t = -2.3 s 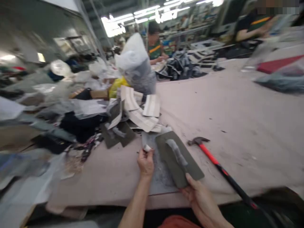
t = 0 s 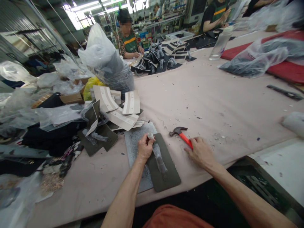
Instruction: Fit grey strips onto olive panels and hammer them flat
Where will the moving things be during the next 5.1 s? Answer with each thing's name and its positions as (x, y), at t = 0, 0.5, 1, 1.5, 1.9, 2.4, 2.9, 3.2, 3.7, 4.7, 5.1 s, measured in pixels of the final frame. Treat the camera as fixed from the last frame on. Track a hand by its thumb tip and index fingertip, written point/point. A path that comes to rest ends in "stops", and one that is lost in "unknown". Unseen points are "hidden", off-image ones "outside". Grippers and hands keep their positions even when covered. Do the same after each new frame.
claw hammer with red and black handle: (194, 147) (188, 125) (181, 129) (190, 143) (196, 150) (196, 150) (196, 150) (196, 150) (196, 152) (187, 142) (187, 138)
small metal punch: (150, 137) (151, 138) (151, 138) (151, 138) (145, 134) (138, 133) (151, 136) (153, 136) (157, 137) stops
left hand: (153, 139)/(154, 137) (154, 141)/(155, 138) (154, 141)/(155, 138) (154, 141)/(155, 138) (149, 135)/(147, 134) (145, 134)/(141, 132) (155, 137)/(154, 136) (156, 137)/(156, 135) (158, 140)/(160, 138) stops
right hand: (186, 145)/(188, 142) (181, 130)/(182, 136) (174, 134)/(178, 140) (184, 145)/(184, 138) (157, 161)/(155, 160) (159, 148)/(162, 144) (157, 153)/(160, 153) (162, 152)/(161, 147) (192, 152)/(193, 151) (185, 147)/(190, 152) (180, 149)/(177, 140)

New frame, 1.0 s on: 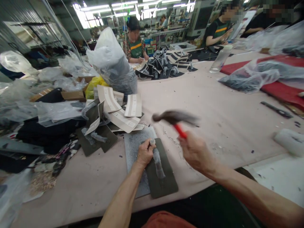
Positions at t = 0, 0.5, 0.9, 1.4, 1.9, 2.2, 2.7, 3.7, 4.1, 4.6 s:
claw hammer with red and black handle: (184, 136) (190, 151) (196, 159) (196, 159) (196, 159) (196, 159) (196, 161) (188, 150) (187, 146) (197, 157)
small metal punch: (152, 142) (152, 142) (146, 138) (141, 137) (152, 141) (154, 140) (158, 142) (158, 143) (157, 143) (140, 145)
olive panel with grey strip: (161, 168) (161, 169) (162, 169) (162, 170) (163, 170) (165, 169) (165, 169) (164, 170) (164, 170) (163, 157)
left hand: (154, 146)/(156, 143) (155, 146)/(156, 143) (150, 139)/(148, 138) (147, 139)/(144, 135) (156, 142)/(155, 140) (157, 142)/(157, 140) (159, 145)/(161, 143) (159, 146)/(161, 144) (159, 147)/(161, 144) (144, 146)/(143, 145)
right hand: (177, 141)/(180, 147) (184, 152)/(184, 146) (156, 167)/(154, 165) (160, 154)/(163, 150) (157, 158)/(160, 159) (163, 157)/(161, 152) (191, 160)/(192, 159) (186, 155)/(190, 160) (180, 156)/(177, 147) (169, 140)/(166, 139)

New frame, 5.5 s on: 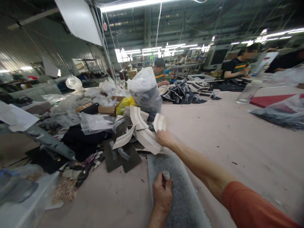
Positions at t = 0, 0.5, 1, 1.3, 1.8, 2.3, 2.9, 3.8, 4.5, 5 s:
claw hammer with red and black handle: (248, 207) (248, 207) (248, 207) (248, 207) (248, 207) (248, 207) (248, 207) (236, 184) (234, 192) (257, 214)
small metal punch: (166, 175) (161, 173) (165, 174) (166, 172) (182, 166) (184, 167) (185, 167) (187, 170) (188, 173) (182, 167)
olive panel with grey strip: (160, 123) (188, 161) (193, 203) (197, 206) (196, 212) (198, 211) (197, 212) (197, 213) (197, 214) (200, 215)
left hand: (170, 179)/(170, 178) (167, 176)/(164, 174) (171, 177)/(167, 175) (173, 174)/(169, 172) (188, 169)/(186, 167) (188, 170)/(188, 168) (189, 170)/(188, 169) (190, 176)/(192, 173) (191, 177)/(192, 174) (191, 172)/(186, 167)
right hand: (156, 134)/(159, 134) (205, 172)/(203, 178) outside (198, 195)/(197, 178) (192, 195)/(188, 189) (194, 195)/(189, 187) (226, 202)/(223, 193) (234, 187)/(238, 195) (234, 195)/(239, 208) (204, 214)/(196, 205)

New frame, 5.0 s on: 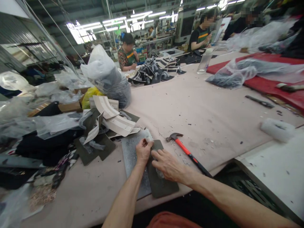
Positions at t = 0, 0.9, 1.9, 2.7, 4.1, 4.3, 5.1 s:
claw hammer with red and black handle: (189, 155) (189, 155) (189, 157) (175, 137) (190, 158) stops
small metal punch: (147, 141) (146, 144) (151, 147) (150, 148) hidden (130, 156) (132, 153)
olive panel with grey strip: (161, 170) (160, 172) (162, 171) (160, 173) (125, 155) hidden hidden
left hand: (153, 143)/(151, 140) (149, 145)/(149, 143) (152, 150)/(154, 147) (152, 150)/(154, 148) (134, 156)/(133, 154) (134, 155)/(134, 155) (135, 153)/(136, 152)
right hand: (161, 168)/(155, 165) (153, 157)/(154, 159) (185, 154)/(186, 155) (171, 149)/(173, 152) (142, 137)/(139, 133) unknown

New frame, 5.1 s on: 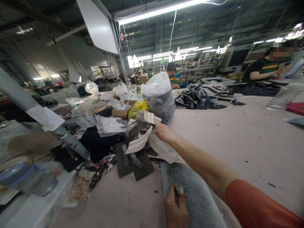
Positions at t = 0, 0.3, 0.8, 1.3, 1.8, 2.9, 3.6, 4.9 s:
claw hammer with red and black handle: outside outside outside outside outside outside (270, 209) (273, 216)
small metal punch: (179, 189) (177, 188) (175, 187) (198, 181) (201, 184) (203, 185) stops
olive panel with grey strip: (152, 118) (186, 141) outside outside outside outside stops
left hand: (185, 192)/(183, 189) (183, 191)/(180, 188) (183, 191)/(178, 189) (207, 186)/(202, 182) (206, 189)/(204, 186) (206, 192)/(208, 190) stops
right hand: (157, 128)/(156, 128) (198, 143)/(193, 146) outside (212, 224)/(209, 208) (209, 218)/(214, 222) outside (265, 210)/(267, 222) (273, 219)/outside

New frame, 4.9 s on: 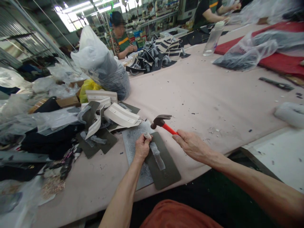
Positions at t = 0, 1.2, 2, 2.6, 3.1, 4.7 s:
claw hammer with red and black handle: (175, 134) hidden (186, 144) (186, 144) (186, 144) (171, 136)
small metal punch: (147, 136) (150, 138) (148, 137) (125, 134) (145, 133) (152, 136)
olive panel with grey strip: (162, 161) (162, 164) (163, 162) (159, 154) (161, 157) (165, 159)
left hand: (150, 138)/(151, 136) (151, 141)/(153, 138) (151, 139)/(152, 136) (131, 134)/(130, 133) (148, 133)/(148, 132) (152, 136)/(153, 133)

